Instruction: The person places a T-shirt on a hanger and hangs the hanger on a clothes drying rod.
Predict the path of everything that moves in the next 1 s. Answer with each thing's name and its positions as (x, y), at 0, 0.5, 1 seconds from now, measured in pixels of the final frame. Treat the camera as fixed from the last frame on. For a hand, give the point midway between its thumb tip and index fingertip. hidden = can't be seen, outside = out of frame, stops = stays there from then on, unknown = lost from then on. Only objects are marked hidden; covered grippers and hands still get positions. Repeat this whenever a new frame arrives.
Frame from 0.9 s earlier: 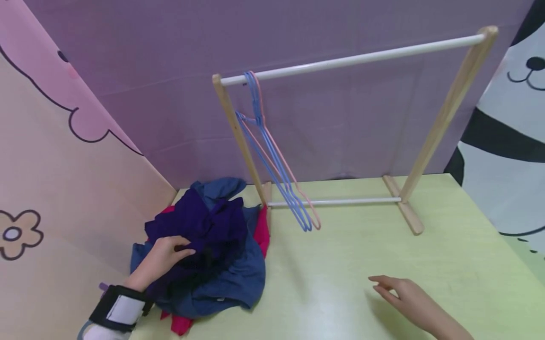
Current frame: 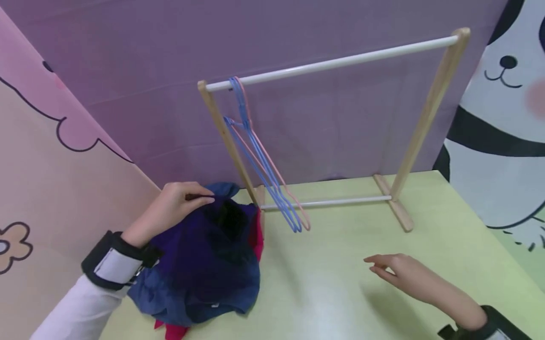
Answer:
dark purple T-shirt: (204, 244) (223, 228) (263, 249)
left hand: (215, 200) (239, 180) (278, 178)
right hand: (368, 266) (345, 248) (326, 245)

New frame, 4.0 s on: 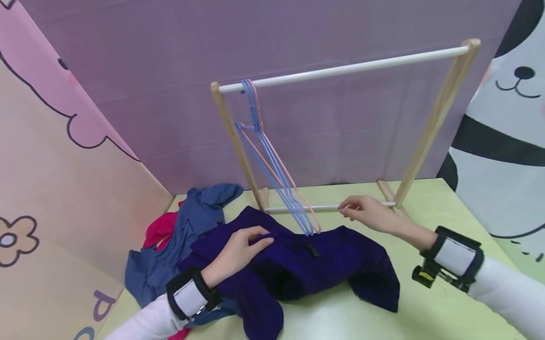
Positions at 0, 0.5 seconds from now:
right hand: (341, 211) (290, 179)

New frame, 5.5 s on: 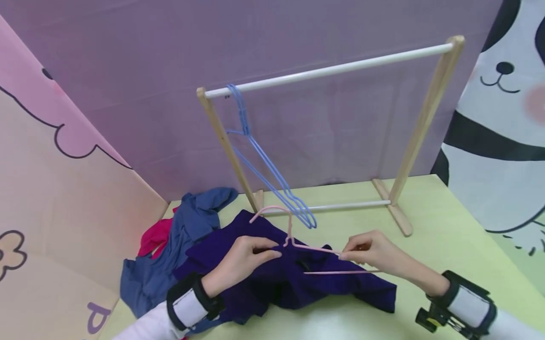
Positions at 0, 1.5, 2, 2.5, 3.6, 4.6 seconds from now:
dark purple T-shirt: (281, 278) (279, 268) (280, 263) (281, 263) (284, 272) (343, 280)
pink hanger: (293, 249) (273, 236) (261, 227) (261, 237) (289, 245) (352, 242)
left hand: (282, 251) (267, 237) (254, 233) (254, 243) (279, 247) (290, 257)

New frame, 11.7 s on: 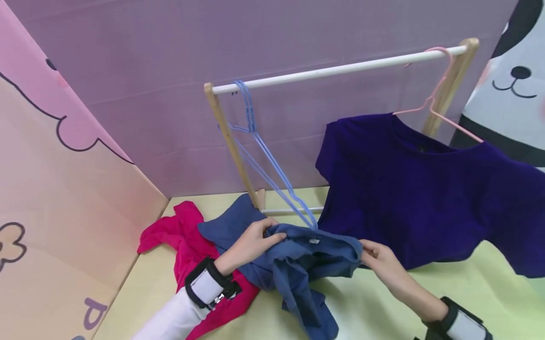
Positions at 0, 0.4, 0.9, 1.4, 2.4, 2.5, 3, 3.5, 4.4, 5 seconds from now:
slate blue T-shirt: (290, 260) (293, 265) (308, 272) (303, 266) (295, 271) (295, 270) (293, 270) (290, 275) stops
blue hanger: (272, 161) (272, 161) (272, 161) (272, 161) (272, 161) (272, 161) (272, 161) (272, 161) (282, 142) (338, 159)
left hand: (286, 234) (277, 242) (300, 269) (286, 256) (274, 245) (273, 243) (274, 241) (280, 249) (275, 250) (268, 248)
right hand: (351, 249) (372, 233) (370, 238) (382, 232) (374, 243) (371, 242) (326, 209) (284, 185) (308, 148) (373, 170)

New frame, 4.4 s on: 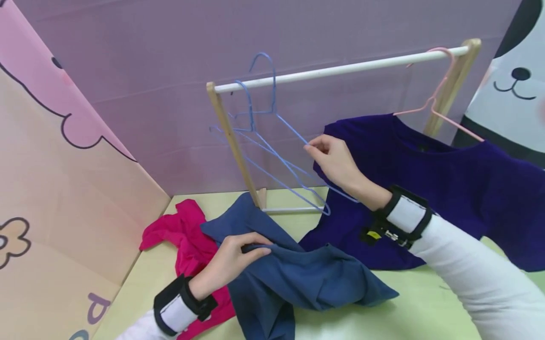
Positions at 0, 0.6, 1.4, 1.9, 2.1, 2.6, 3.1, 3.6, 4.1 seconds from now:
blue hanger: (281, 142) (337, 159) (401, 204) (410, 238) (408, 241) (401, 238) (366, 246) (331, 246) (299, 247)
left hand: (273, 249) (266, 247) (262, 249) (261, 254) (265, 258) (265, 258) (272, 259) (270, 256) (278, 250)
right hand: (308, 148) (372, 171) (453, 215) (464, 239) (462, 242) (453, 239) (416, 248) (378, 252) (345, 256)

